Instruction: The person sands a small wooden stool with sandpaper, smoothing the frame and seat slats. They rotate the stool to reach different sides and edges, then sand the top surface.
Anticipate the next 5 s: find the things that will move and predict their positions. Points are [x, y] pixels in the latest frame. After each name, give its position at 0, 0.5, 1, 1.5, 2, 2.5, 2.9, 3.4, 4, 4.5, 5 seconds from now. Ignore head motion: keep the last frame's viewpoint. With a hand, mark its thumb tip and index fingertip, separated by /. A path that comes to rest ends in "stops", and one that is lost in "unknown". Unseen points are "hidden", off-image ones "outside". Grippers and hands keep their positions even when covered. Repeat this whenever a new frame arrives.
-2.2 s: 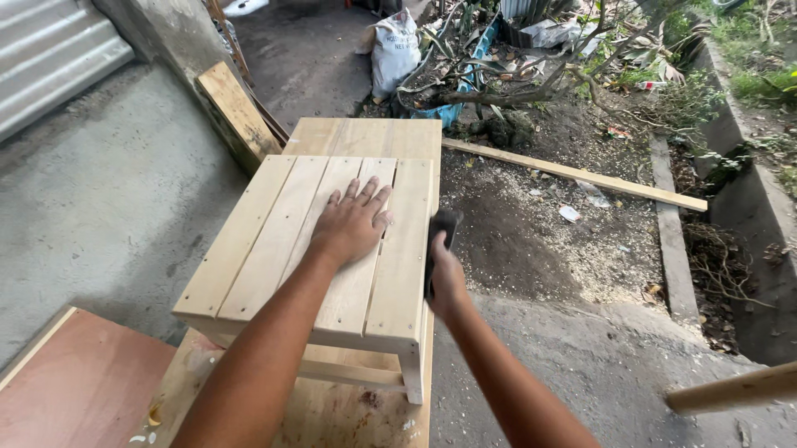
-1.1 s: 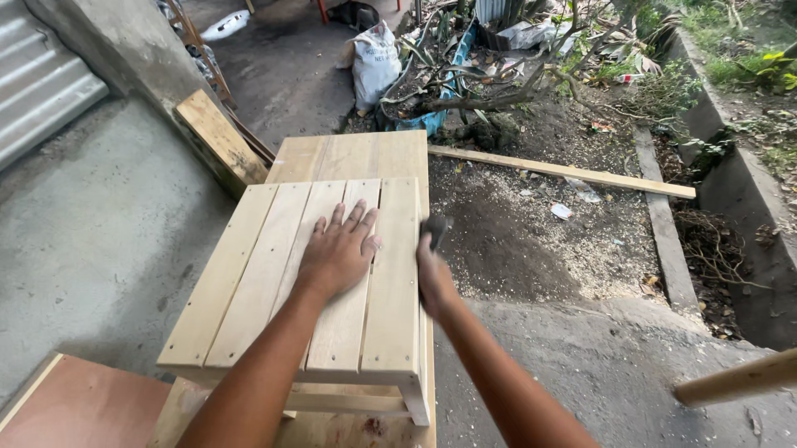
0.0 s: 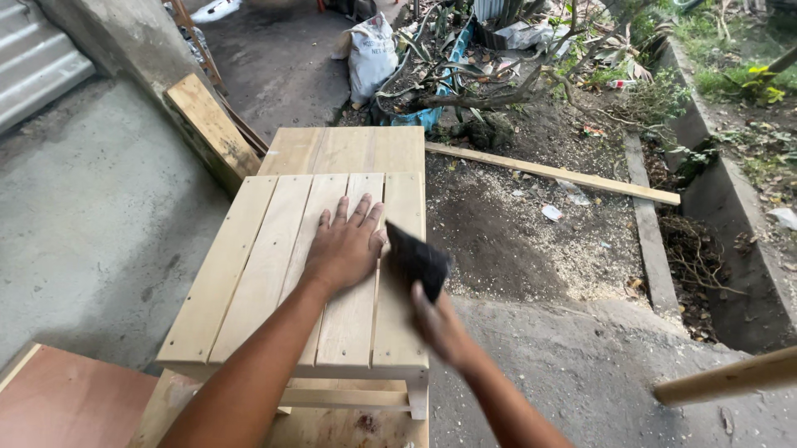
small wooden slatted stool: [305, 274] [312, 272] [322, 268] [330, 273] [344, 280] [355, 280] [356, 283] [355, 282] [356, 282] [359, 276] [365, 275]
black sandpaper with tan backing: [417, 261] [412, 308] [399, 294] [411, 245] [423, 186] [429, 183] [423, 215] [422, 195] [423, 192] [423, 275] [424, 223]
left hand: [382, 232]/[379, 202] [382, 227]/[384, 201] [359, 217]/[352, 199] [370, 221]/[363, 199] [386, 216]/[382, 193] [395, 220]/[390, 193] [392, 226]/[387, 202] [398, 220]/[390, 194] [399, 218]/[389, 195] [397, 215]/[391, 191] [392, 210]/[395, 191]
right hand: [415, 281]/[410, 276] [416, 325]/[414, 286] [430, 327]/[400, 285] [423, 273]/[409, 246] [423, 203]/[420, 183] [429, 197]/[426, 178] [436, 239]/[426, 212] [437, 224]/[421, 191] [432, 212]/[423, 188] [450, 314]/[416, 274] [445, 261]/[421, 225]

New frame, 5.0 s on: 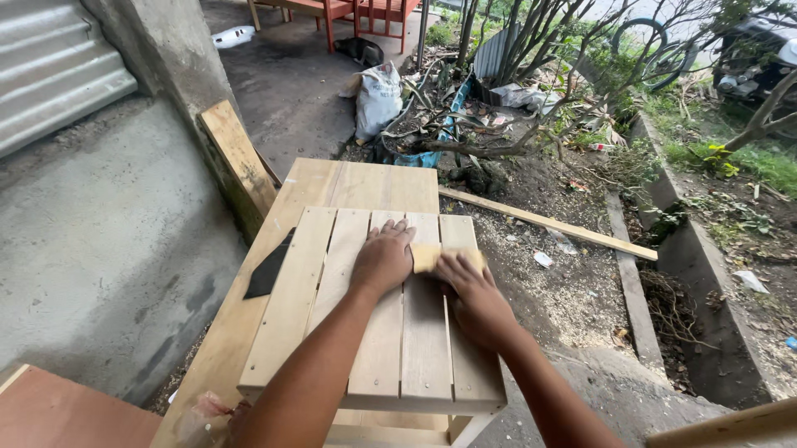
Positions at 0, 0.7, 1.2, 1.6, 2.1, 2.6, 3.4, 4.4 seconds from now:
small wooden slatted stool: [377, 309] [379, 307] [377, 307] [377, 312] [381, 312] [383, 312] [401, 290] [387, 271]
black sandpaper with tan backing: [442, 261] [450, 327] [440, 229] [443, 271] [450, 284] [446, 237] [467, 296] [448, 285]
left hand: [409, 246]/[412, 229] [409, 244]/[413, 229] [405, 242]/[408, 229] [407, 249]/[409, 233] [408, 251]/[412, 235] [409, 246]/[414, 229] [423, 291]/[424, 266] [391, 274]/[392, 264]
right hand: [461, 300]/[439, 263] [460, 360]/[448, 315] [458, 267]/[440, 232] [461, 304]/[444, 264] [458, 311]/[453, 280] [456, 268]/[449, 237] [484, 334]/[467, 290] [454, 318]/[450, 279]

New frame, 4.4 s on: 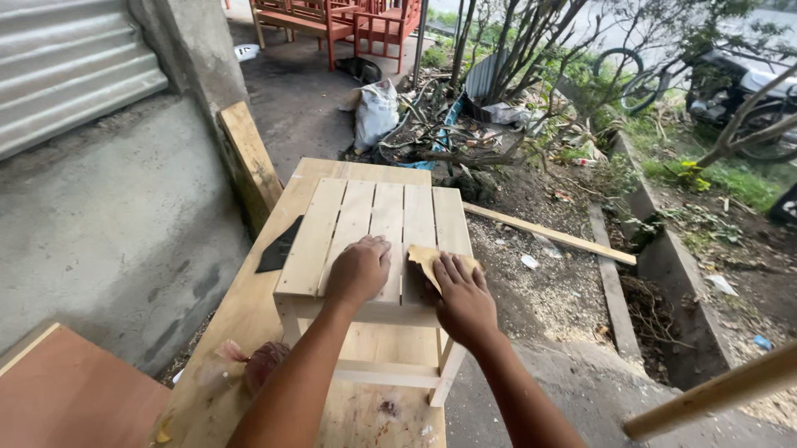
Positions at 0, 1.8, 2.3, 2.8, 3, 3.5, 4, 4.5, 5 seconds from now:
small wooden slatted stool: [384, 253] [402, 259] [362, 251] [362, 251] [362, 251] [362, 251] [395, 258] stops
black sandpaper with tan backing: [438, 265] [461, 287] [464, 280] [461, 278] [457, 277] [460, 275] [462, 270] [451, 272] [452, 275]
left hand: [387, 253]/[388, 246] [432, 271]/[423, 265] unknown
right hand: [443, 294]/[439, 260] [460, 308]/[467, 281] [462, 297]/[470, 274] [460, 293]/[468, 272] [453, 292]/[463, 268] [458, 285]/[466, 262] [475, 299]/[457, 261] [461, 303]/[452, 268] [461, 303]/[447, 263]

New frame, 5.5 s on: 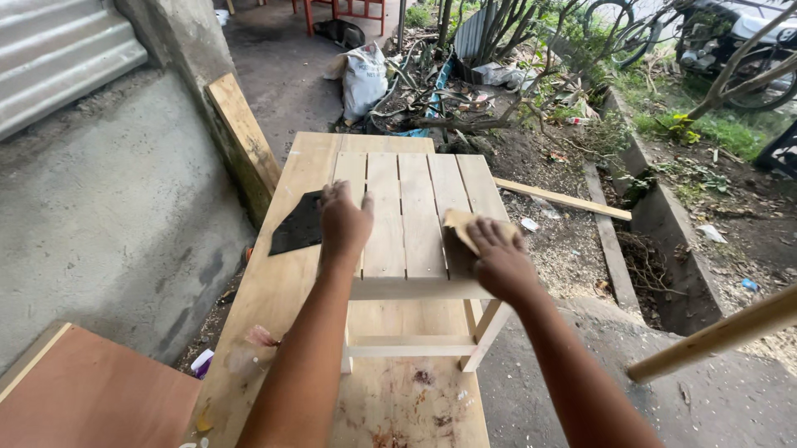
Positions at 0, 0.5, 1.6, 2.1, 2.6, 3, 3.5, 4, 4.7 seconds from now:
black sandpaper with tan backing: [471, 230] [485, 224] [459, 247] [447, 249] [436, 256] [479, 255] [484, 255] [487, 265] [520, 265]
left hand: [372, 194]/[349, 180] [396, 221]/[376, 197] [398, 228]/[377, 206] [394, 227]/[375, 206] [397, 226]/[379, 206] [396, 227]/[378, 207] [394, 226]/[376, 207] [398, 225]/[381, 206] [409, 225]/[393, 207]
right hand: [479, 260]/[470, 225] [490, 253]/[483, 217] [477, 286]/[456, 245] [453, 282]/[441, 249] [446, 281]/[438, 249] [490, 274]/[481, 244] [487, 285]/[478, 251] [471, 278]/[481, 258] [519, 282]/[524, 259]

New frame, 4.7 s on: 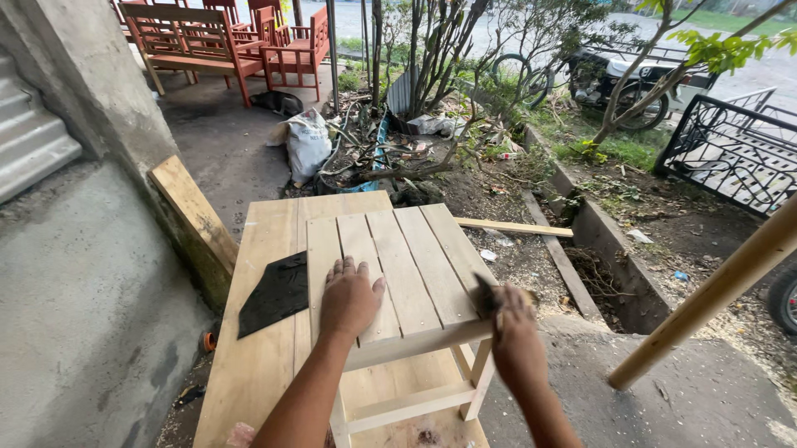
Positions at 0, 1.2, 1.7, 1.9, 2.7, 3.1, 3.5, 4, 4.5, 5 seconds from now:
small wooden slatted stool: [396, 281] [403, 281] [398, 280] [395, 281] [396, 281] [397, 280] [399, 279] [386, 280] [368, 290] [356, 298]
black sandpaper with tan backing: [493, 297] [466, 308] [452, 313] [498, 294] [489, 301] [438, 310] [428, 317] [427, 294] [346, 265] [355, 333]
left hand: [381, 278]/[362, 263] [387, 279]/[368, 263] [383, 278]/[364, 263] [381, 278]/[361, 263] [380, 279]/[362, 264] [383, 279]/[365, 265] [389, 279]/[368, 263] [411, 270]/[422, 289] [390, 262]/[379, 244] [391, 342]/[383, 321]
right hand: [495, 315]/[495, 291] [478, 336]/[474, 307] [465, 342]/[459, 317] [495, 314]/[494, 300] [492, 320]/[493, 323] [443, 345]/[441, 312] [423, 342]/[419, 324] [446, 285]/[444, 286] [435, 302]/[432, 276] [408, 292]/[405, 268]

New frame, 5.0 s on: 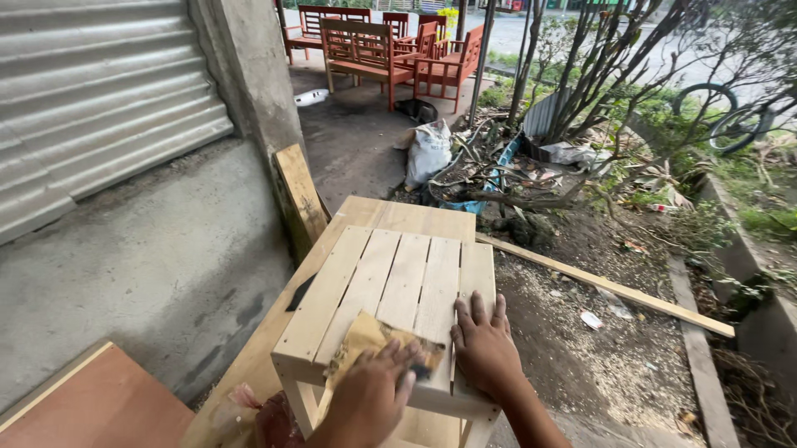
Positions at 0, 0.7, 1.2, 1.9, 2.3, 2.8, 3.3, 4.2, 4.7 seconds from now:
small wooden slatted stool: [396, 314] [387, 311] [392, 313] [398, 311] [396, 312] [393, 312] [384, 331] [384, 338] [383, 340]
black sandpaper with tan backing: [380, 348] [394, 307] [400, 321] [409, 299] [411, 290] [410, 301] [397, 346] [420, 267] [422, 261]
left hand: [409, 373]/[413, 348] [436, 316]/[440, 291] [451, 328]/[449, 312] [459, 308]/[459, 289] [458, 295]/[459, 281] [453, 307]/[458, 294] [444, 364]/[448, 341] [465, 269]/[462, 272] [466, 269]/[468, 261]
right hand: [454, 327]/[462, 302] [457, 321]/[459, 297] [466, 326]/[466, 296] [475, 315]/[470, 291] [474, 317]/[469, 292] [466, 321]/[464, 296] [462, 309]/[462, 282] [477, 307]/[478, 281] [478, 300]/[481, 274]

